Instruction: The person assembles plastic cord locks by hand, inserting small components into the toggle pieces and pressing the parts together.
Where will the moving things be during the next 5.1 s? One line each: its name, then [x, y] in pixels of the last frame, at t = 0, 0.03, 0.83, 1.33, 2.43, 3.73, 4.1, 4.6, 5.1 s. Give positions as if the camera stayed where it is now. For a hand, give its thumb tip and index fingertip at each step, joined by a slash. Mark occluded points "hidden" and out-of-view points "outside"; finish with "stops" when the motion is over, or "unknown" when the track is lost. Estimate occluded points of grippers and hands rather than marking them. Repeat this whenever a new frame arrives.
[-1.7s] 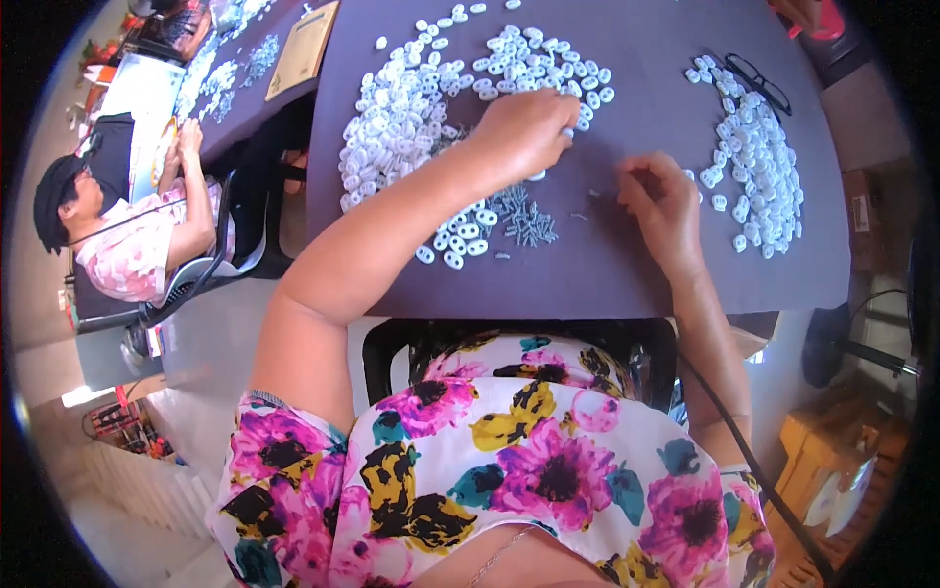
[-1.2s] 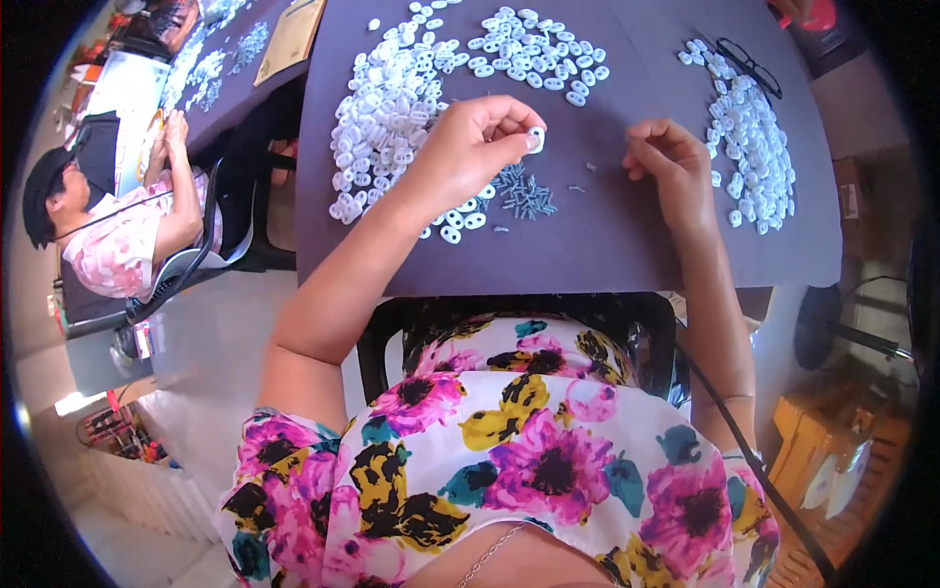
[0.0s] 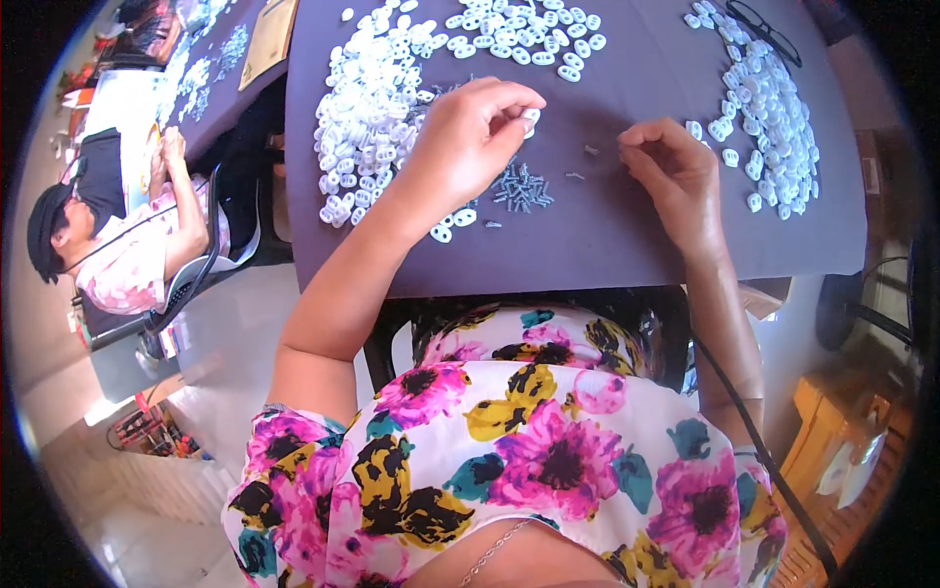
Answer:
white oval two-hole cord lock shell: [529, 119] [534, 119] [532, 175] [521, 174] [521, 174] hidden hidden hidden hidden
small white cord lock plunger: hidden hidden hidden hidden hidden [558, 129] [550, 136] stops
left hand: [523, 124]/[537, 109] [527, 124]/[541, 110] [526, 166]/[533, 150] [497, 17]/[493, 2] [554, 38]/[548, 29] [559, 132]/[571, 118] [549, 145]/[566, 125] [539, 149]/[548, 135] [545, 151]/[551, 128]
right hand: [631, 151]/[627, 141] [631, 151]/[627, 141] [641, 157]/[639, 147] [642, 161]/[640, 151] [639, 173]/[638, 164] [603, 152]/[597, 141] [580, 141]/[578, 134] [570, 146]/[569, 136] [572, 153]/[571, 144]

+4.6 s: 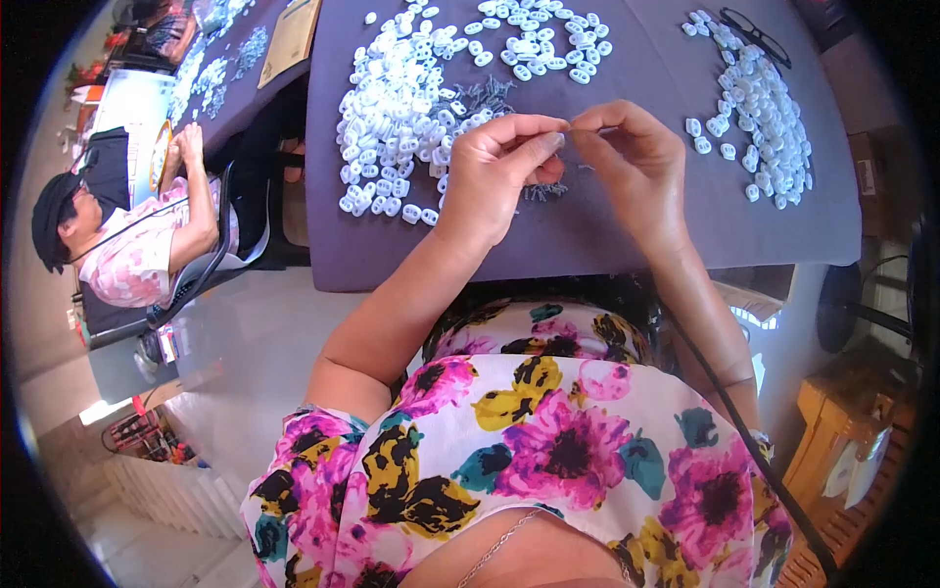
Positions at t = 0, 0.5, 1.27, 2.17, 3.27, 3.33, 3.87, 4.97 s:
small white cord lock plunger: [560, 138] [563, 134] [568, 140] [569, 160] [570, 158] [571, 160] [580, 176] [588, 156]
left hand: [552, 140]/[560, 129] [558, 141]/[563, 121] [565, 152]/[572, 126] [568, 174]/[571, 153] [565, 163]/[573, 147] [564, 165]/[573, 148] [574, 179]/[573, 125] [574, 165]/[584, 136]

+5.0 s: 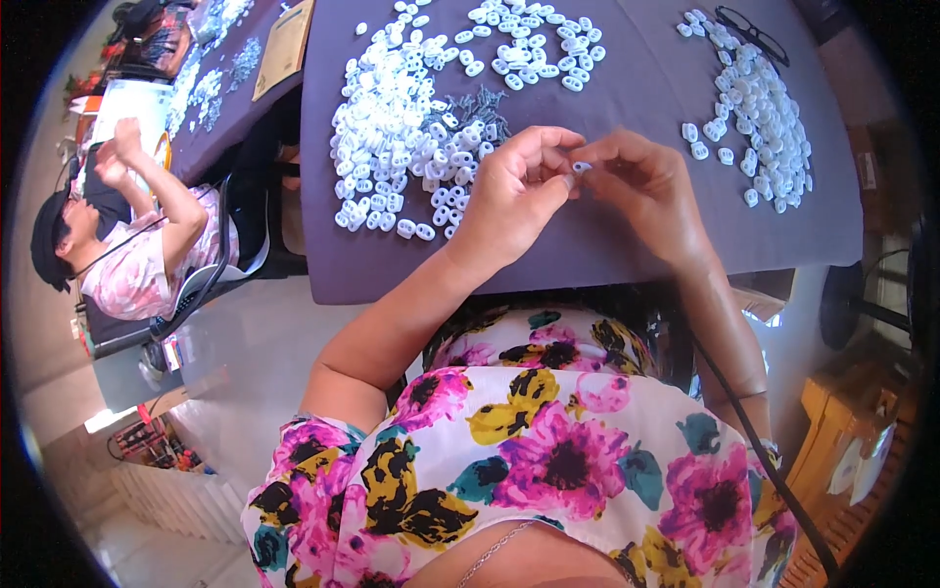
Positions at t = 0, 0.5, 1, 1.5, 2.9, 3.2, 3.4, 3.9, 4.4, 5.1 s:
small white cord lock plunger: [582, 168] [584, 156] [623, 97] [655, 93] [642, 87] stops
left hand: [568, 178]/[578, 147] [567, 166]/[578, 128] [475, 42]/[465, 14] [484, 14]/[475, 4] [526, 16]/[531, 12] [527, 13]/[528, 9] outside [567, 67]/[560, 37] [430, 10]/[410, 17] [469, 13]/[440, 22]
right hand: [590, 177]/[581, 164] [593, 164]/[584, 150] [628, 107]/[624, 94] [657, 102]/[655, 86] [644, 95]/[643, 84] stops

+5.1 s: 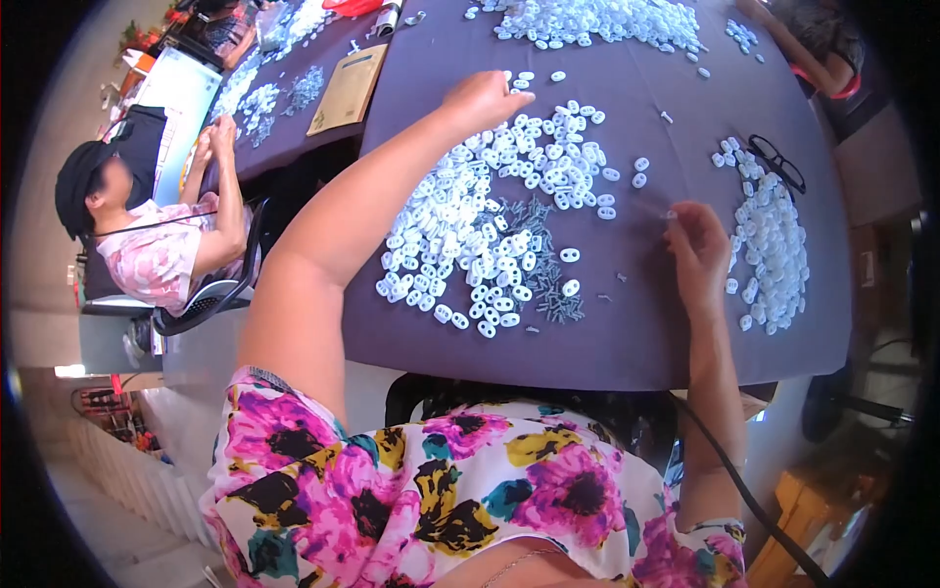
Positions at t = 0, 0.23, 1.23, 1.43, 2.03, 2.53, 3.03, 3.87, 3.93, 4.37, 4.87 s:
small white cord lock plunger: [671, 215] [666, 212] [664, 211] [663, 204] [664, 207] [664, 206] [666, 208] [635, 277] [632, 279] [628, 286] [631, 288]
small grey metal spring: hidden hidden hidden hidden [655, 210] [656, 209] [657, 210] [624, 279] [620, 281] stops
left hand: [528, 107]/[499, 108] [542, 71]/[504, 67] [602, 135]/[588, 111] [618, 162]/[619, 135] [547, 206]/[551, 189] [507, 238]/[509, 223] [519, 224]/[516, 220] [523, 258]/[533, 240] [530, 255]/[541, 237] [564, 253]/[567, 240] [573, 272]/[579, 258]
right hand: [674, 222]/[673, 211] [670, 221]/[671, 210] [664, 219]/[668, 212] [664, 214]/[666, 203] [666, 216]/[667, 207] [669, 211]/[669, 202] [668, 215]/[669, 208] [636, 286]/[634, 273] [635, 287]/[633, 274] [631, 294]/[628, 282] [632, 294]/[629, 284]

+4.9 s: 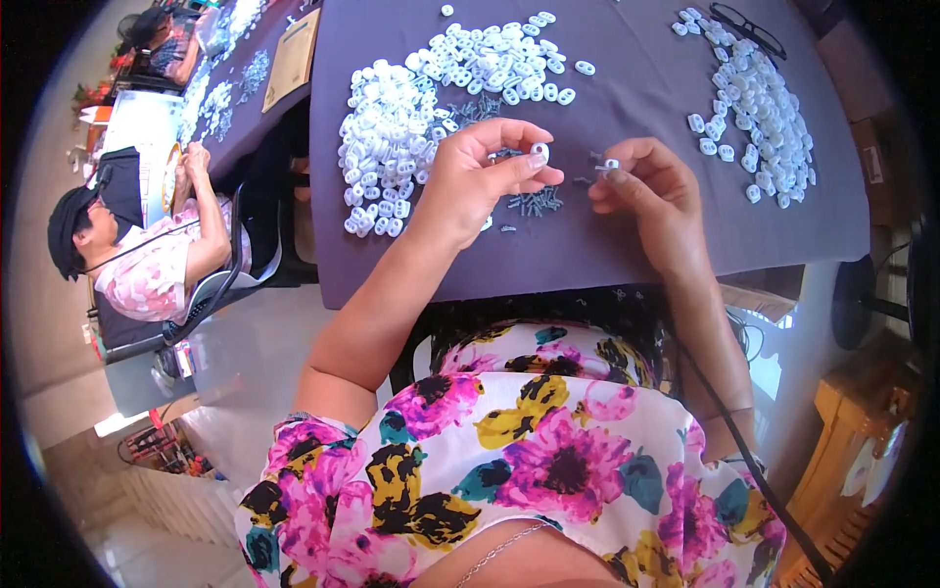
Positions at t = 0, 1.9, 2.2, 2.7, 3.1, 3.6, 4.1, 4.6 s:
white oval two-hole cord lock shell: [540, 153] [522, 188] [529, 197] [537, 196] [540, 197] [543, 202] [547, 204] [553, 206]
small white cord lock plunger: [611, 165] [565, 187] [560, 192] [566, 191] [566, 192] [565, 195] stops
small grey metal spring: [599, 168] [553, 190] [547, 196] [554, 197] [555, 198] hidden hidden hidden
left hand: [539, 157]/[545, 142] [514, 180]/[528, 173] [538, 214]/[543, 177] [545, 214]/[548, 174] [548, 213]/[542, 183] [550, 216]/[544, 186] [552, 220]/[548, 190] [558, 223]/[559, 195]
right hand: [614, 171]/[608, 161] [572, 191]/[566, 181] [565, 197]/[560, 187] [571, 200]/[566, 186] [571, 201]/[564, 188] [573, 202]/[568, 191] stops

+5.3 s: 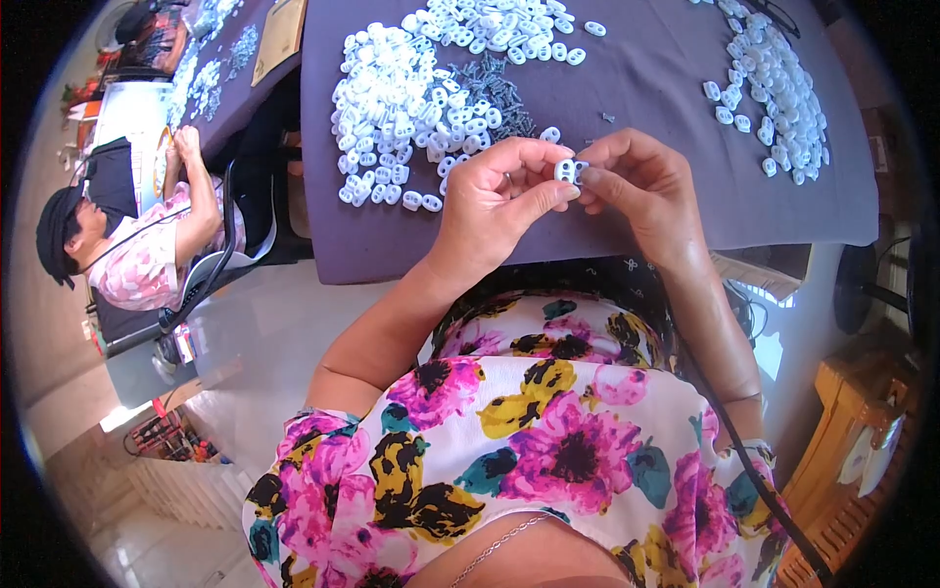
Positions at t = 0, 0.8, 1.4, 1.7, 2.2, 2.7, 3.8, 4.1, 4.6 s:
white oval two-hole cord lock shell: [566, 171] [565, 174] [582, 227] [596, 262] [595, 269] [593, 271] [592, 237] [587, 217] [581, 220]
left hand: [569, 189]/[569, 159] [562, 184]/[569, 156] [573, 222]/[587, 185] [588, 263]/[602, 203] [586, 266]/[598, 194] [586, 274]/[601, 204] [577, 236]/[592, 194] [574, 222]/[583, 181] [577, 234]/[590, 205]
right hand: [588, 171]/[583, 165] [589, 181]/[580, 169] [580, 253]/[578, 223] [587, 279]/[593, 252] [586, 296]/[586, 250] [577, 292]/[584, 263] [578, 254]/[585, 222] [599, 228]/[591, 195] [600, 216]/[594, 189]

